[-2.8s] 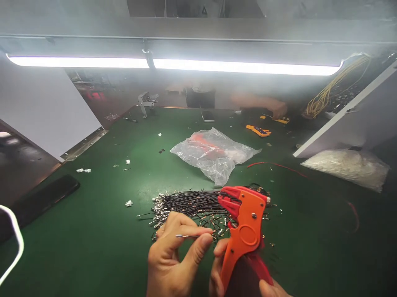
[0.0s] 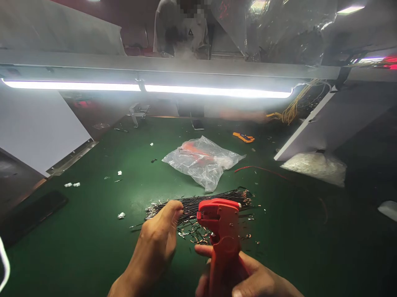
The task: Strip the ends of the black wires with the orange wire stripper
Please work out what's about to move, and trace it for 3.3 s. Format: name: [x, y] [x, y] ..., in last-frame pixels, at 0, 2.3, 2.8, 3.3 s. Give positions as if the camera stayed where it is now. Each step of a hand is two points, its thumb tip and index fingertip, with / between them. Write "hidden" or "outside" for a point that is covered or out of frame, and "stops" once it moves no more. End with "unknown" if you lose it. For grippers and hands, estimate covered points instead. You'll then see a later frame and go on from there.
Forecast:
orange and red wire stripper: [226, 239] hidden hidden [239, 251]
black wire with metal terminal: [181, 213] [187, 235] [187, 240] [195, 237]
left hand: [178, 212]/[187, 212] [178, 233]/[184, 248] [178, 237]/[182, 254] [189, 237]/[195, 243]

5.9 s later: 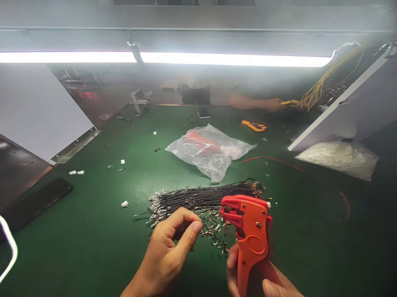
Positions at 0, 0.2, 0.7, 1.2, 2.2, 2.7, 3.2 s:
orange and red wire stripper: [254, 237] [266, 223] [270, 218] [261, 235] [272, 212] [275, 222] [246, 239]
black wire with metal terminal: [202, 224] [209, 231] [229, 250] [228, 254] [222, 239] [208, 229] [215, 243]
left hand: [201, 222]/[199, 235] [205, 230]/[208, 238] [217, 248]/[226, 259] [213, 257]/[223, 276] [208, 241]/[217, 245] [202, 231]/[206, 227] [205, 244]/[213, 244]
right hand: [265, 291]/[227, 267] [265, 264]/[236, 229] [251, 244]/[244, 232] [242, 256]/[233, 244] [253, 233]/[247, 225] [272, 275]/[247, 238] outside/[219, 269]

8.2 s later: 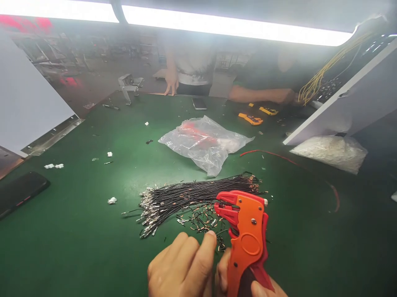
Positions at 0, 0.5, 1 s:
black wire with metal terminal: [215, 240] [226, 244] [220, 240]
left hand: [210, 247]/[211, 236] [219, 252]/[227, 246] [211, 242]/[219, 247]

